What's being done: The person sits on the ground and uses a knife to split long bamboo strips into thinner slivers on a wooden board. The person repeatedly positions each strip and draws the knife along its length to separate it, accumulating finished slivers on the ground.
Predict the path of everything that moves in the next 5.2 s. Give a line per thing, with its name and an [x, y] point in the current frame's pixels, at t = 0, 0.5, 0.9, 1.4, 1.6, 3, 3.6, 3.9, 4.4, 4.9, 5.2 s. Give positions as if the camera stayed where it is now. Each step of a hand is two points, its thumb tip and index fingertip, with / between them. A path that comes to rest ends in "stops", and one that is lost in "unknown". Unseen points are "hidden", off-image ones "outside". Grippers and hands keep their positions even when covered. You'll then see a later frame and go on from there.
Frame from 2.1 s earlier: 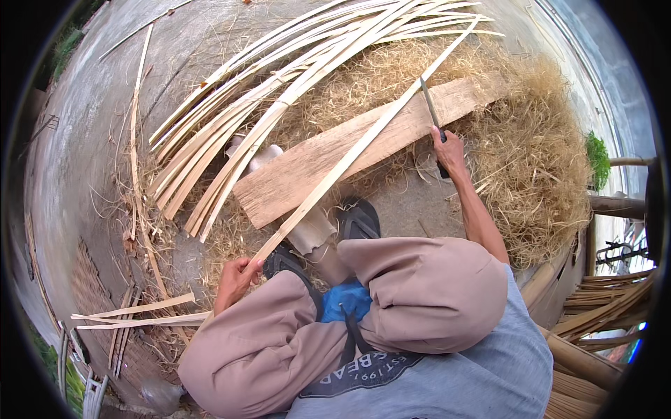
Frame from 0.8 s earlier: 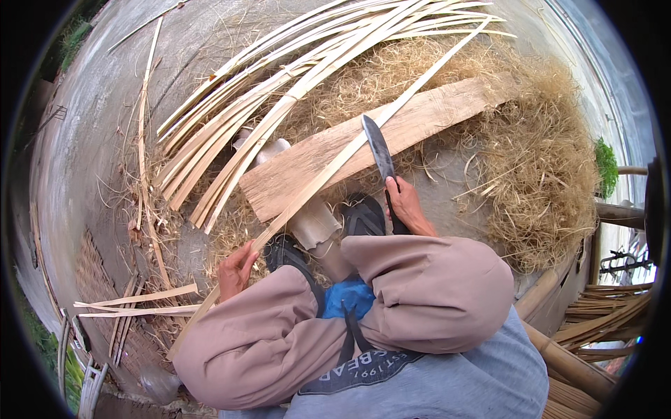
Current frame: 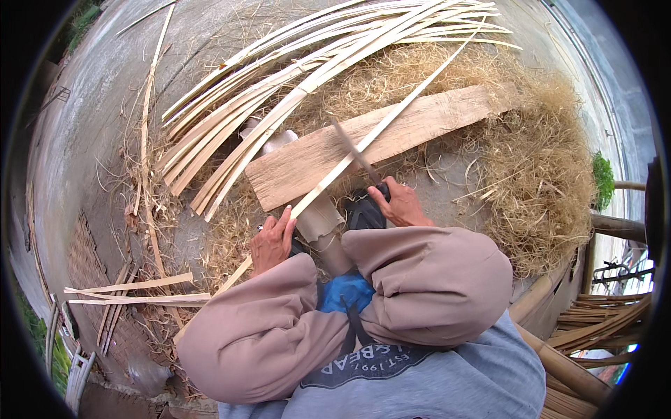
knife with black handle: [362, 160] [407, 149] [466, 128] [386, 149] [340, 194] [430, 127] [426, 134] [341, 185] [412, 133] [420, 141] [388, 166]
left hand: [293, 223]/[288, 208] [277, 234]/[279, 222] [241, 256]/[242, 247] [292, 215]/[283, 223] [287, 222]/[279, 230] [250, 255]/[252, 238] [247, 255]/[239, 261] [278, 226]/[269, 235] [263, 242]/[254, 251] [268, 238]/[256, 248] [270, 225]/[261, 237]
right hand: [370, 194]/[385, 191] [406, 171]/[418, 177] [453, 131]/[459, 149] [393, 174]/[407, 177] [365, 213]/[382, 206] [432, 145]/[443, 154] [424, 148]/[434, 161] [363, 208]/[378, 203] [413, 158]/[426, 166] [421, 150]/[425, 156] [392, 176]/[387, 195]

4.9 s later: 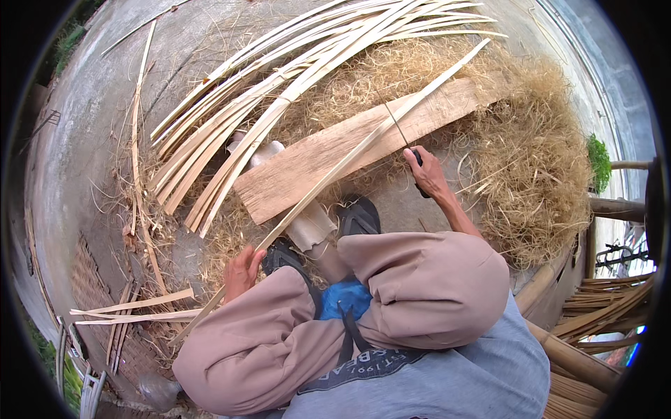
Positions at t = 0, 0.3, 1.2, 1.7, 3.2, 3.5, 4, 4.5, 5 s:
knife with black handle: [405, 139] [375, 168] [340, 187] [326, 199] [379, 148] [410, 134] [353, 178] [406, 135] [370, 150]
long pale bamboo strip: [322, 183] [310, 183] [303, 191] [305, 192] [314, 195] [311, 210] [310, 202] [309, 200] [300, 203]
left hand: [261, 251]/[251, 262] [263, 238]/[255, 250] [277, 227]/[270, 246] [282, 225]/[274, 241] [249, 270]/[247, 256] [237, 283]/[233, 271] [294, 220]/[288, 230] [265, 248]/[259, 258] [257, 260]/[251, 242]
right hand: [406, 149]/[412, 154] [379, 178]/[376, 197] [350, 204]/[350, 220] [349, 219]/[358, 227] [400, 163]/[417, 173] [414, 146]/[427, 163] [369, 198]/[386, 200] [406, 153]/[417, 169] [378, 171]/[393, 182]

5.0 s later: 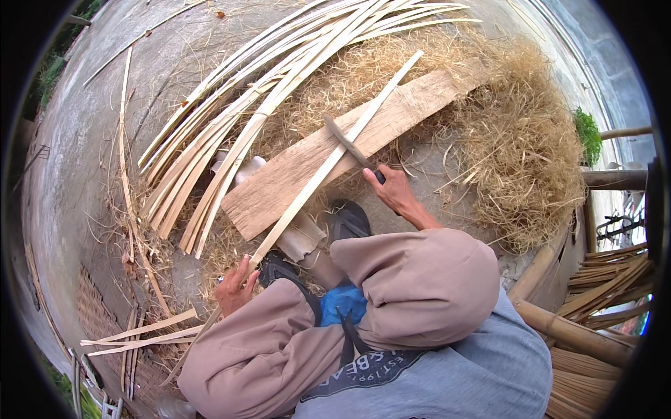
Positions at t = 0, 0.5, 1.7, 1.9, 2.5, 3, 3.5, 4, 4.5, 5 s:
knife with black handle: [355, 153] [343, 178] [343, 180] [388, 134] [315, 206] [417, 121] [438, 111] [358, 157] [390, 137] [382, 138]
long pale bamboo strip: [290, 213] [292, 208] [297, 209] [296, 210] [287, 224] [285, 228] [281, 227] [278, 228] [269, 239] [269, 237]
left hand: [253, 272]/[245, 255] [250, 262]/[248, 247] [253, 257]/[254, 279] [240, 271]/[242, 292] [283, 239]/[276, 226] [281, 242]/[276, 231] [270, 245]/[266, 237] [273, 240]/[264, 251] [228, 301]/[222, 305] [249, 261]/[248, 281]
right hand: [365, 173]/[382, 182] [362, 194]/[382, 193] [368, 182]/[386, 188] [393, 154]/[408, 166] [339, 220]/[356, 218] [416, 135]/[429, 151] [433, 115]/[439, 138] [373, 175]/[393, 184] [393, 148]/[407, 167] [393, 158]/[407, 173]

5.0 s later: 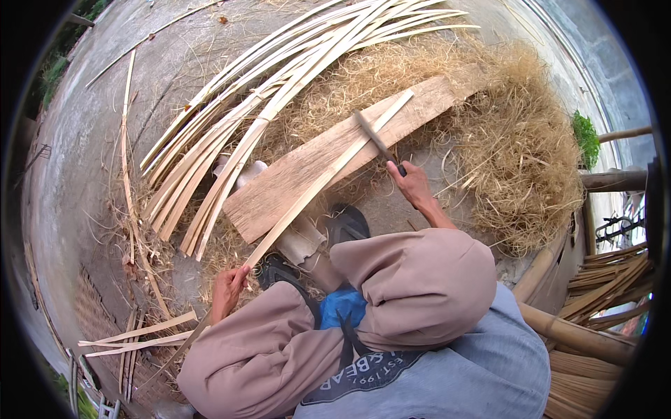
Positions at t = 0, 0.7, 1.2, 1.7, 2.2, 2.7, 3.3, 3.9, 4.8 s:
knife with black handle: [380, 144] [398, 129] [432, 133] [379, 154] [343, 199] [364, 178] [404, 135] [414, 131] [418, 136]
long pale bamboo strip: [268, 241] [262, 254] [263, 248] [285, 243] [281, 239] [286, 241] [274, 246] [273, 254] [268, 257]
left hand: [248, 265]/[247, 285] [238, 286]/[236, 303] [235, 280]/[231, 269] [294, 247]/[290, 228] [293, 236]/[293, 223] [289, 239]/[290, 226] [268, 256]/[269, 244] [265, 265]/[262, 266] [263, 271]/[258, 278]
right hand: [390, 164]/[404, 177] [406, 144]/[423, 159] [426, 135]/[413, 151] [378, 163]/[385, 181] [361, 219]/[377, 217] [377, 200]/[394, 201] [410, 151]/[423, 168] [417, 138]/[428, 158] [421, 147]/[430, 168]

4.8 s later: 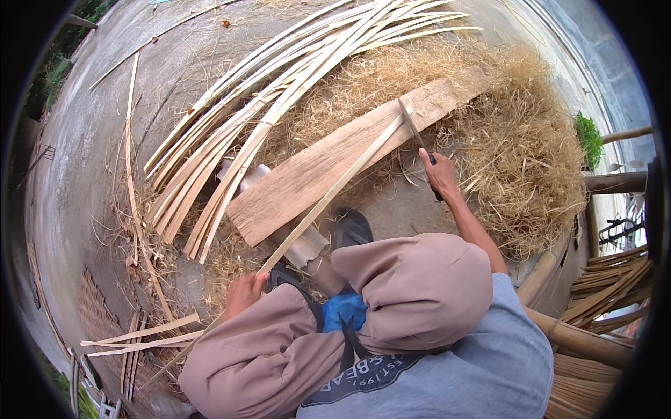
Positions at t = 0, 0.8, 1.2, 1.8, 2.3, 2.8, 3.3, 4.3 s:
knife with black handle: [418, 139] [388, 149] [390, 135] [344, 190] [341, 194] [385, 148] [422, 137] [406, 139]
left hand: [266, 277]/[261, 283] [269, 269]/[262, 276] [259, 287]/[253, 292] [287, 249]/[280, 232] [279, 245]/[277, 236] [280, 244]/[278, 239] [284, 246]/[280, 245] [280, 255]/[274, 257]
right hand: [421, 150]/[431, 171] [394, 172]/[409, 184] [399, 154]/[414, 168] [365, 204]/[383, 208] [362, 205]/[380, 210] [396, 165]/[411, 178] [418, 146]/[422, 168] [411, 154]/[424, 174]

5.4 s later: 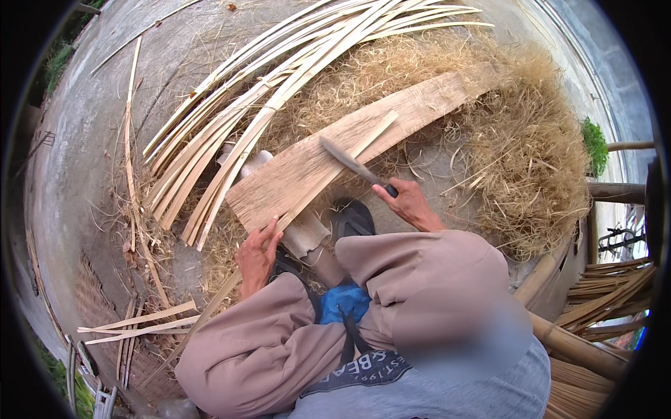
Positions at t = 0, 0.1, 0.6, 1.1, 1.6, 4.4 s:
knife with black handle: [360, 169] [329, 207] [427, 144] [294, 206] [289, 223] [385, 154]
long pale bamboo strip: [267, 241] [265, 242] [227, 272] [166, 332] [183, 331] [142, 314]
left hand: [280, 236]/[275, 218] [279, 237]/[274, 219] [266, 248]/[259, 231] [216, 294]/[203, 287] [237, 302]/[236, 292] [257, 272]/[257, 290]
right hand: [375, 189]/[396, 196] [354, 214]/[377, 214] [423, 158]/[433, 174] [317, 224]/[327, 207] [307, 243]/[316, 235] [389, 178]/[403, 185]

